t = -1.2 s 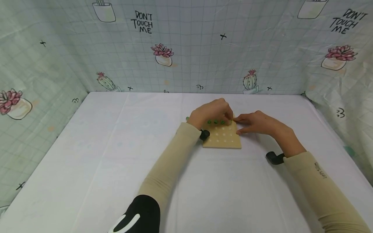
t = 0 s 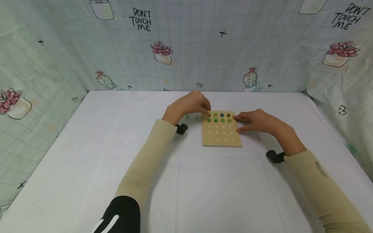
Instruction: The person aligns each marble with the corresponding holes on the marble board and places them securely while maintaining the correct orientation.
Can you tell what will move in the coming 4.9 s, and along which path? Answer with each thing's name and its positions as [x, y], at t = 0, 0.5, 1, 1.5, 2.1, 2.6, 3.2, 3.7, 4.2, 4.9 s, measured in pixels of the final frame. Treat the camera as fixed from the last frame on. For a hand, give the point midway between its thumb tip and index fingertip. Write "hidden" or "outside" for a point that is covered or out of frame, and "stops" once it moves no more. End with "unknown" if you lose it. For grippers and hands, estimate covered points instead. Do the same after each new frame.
green glass marble: [197, 119] [197, 119] [197, 119] [196, 119] [197, 117] [201, 119] [207, 122] [210, 125] stops
left hand: [209, 114] [198, 118] [197, 120] [196, 120] [196, 118] [200, 120] [207, 124] [209, 126] [210, 127] [207, 125]

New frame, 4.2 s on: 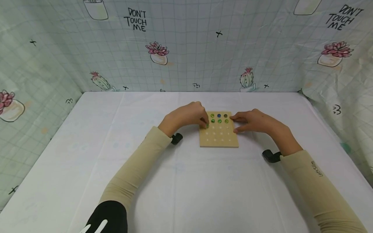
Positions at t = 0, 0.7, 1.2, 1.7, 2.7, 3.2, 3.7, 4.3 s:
green glass marble: hidden hidden [184, 117] [184, 117] [185, 118] [185, 118] [192, 125] [201, 128]
left hand: [206, 127] [204, 126] [189, 116] [182, 118] [184, 120] [184, 120] [191, 126] [199, 130]

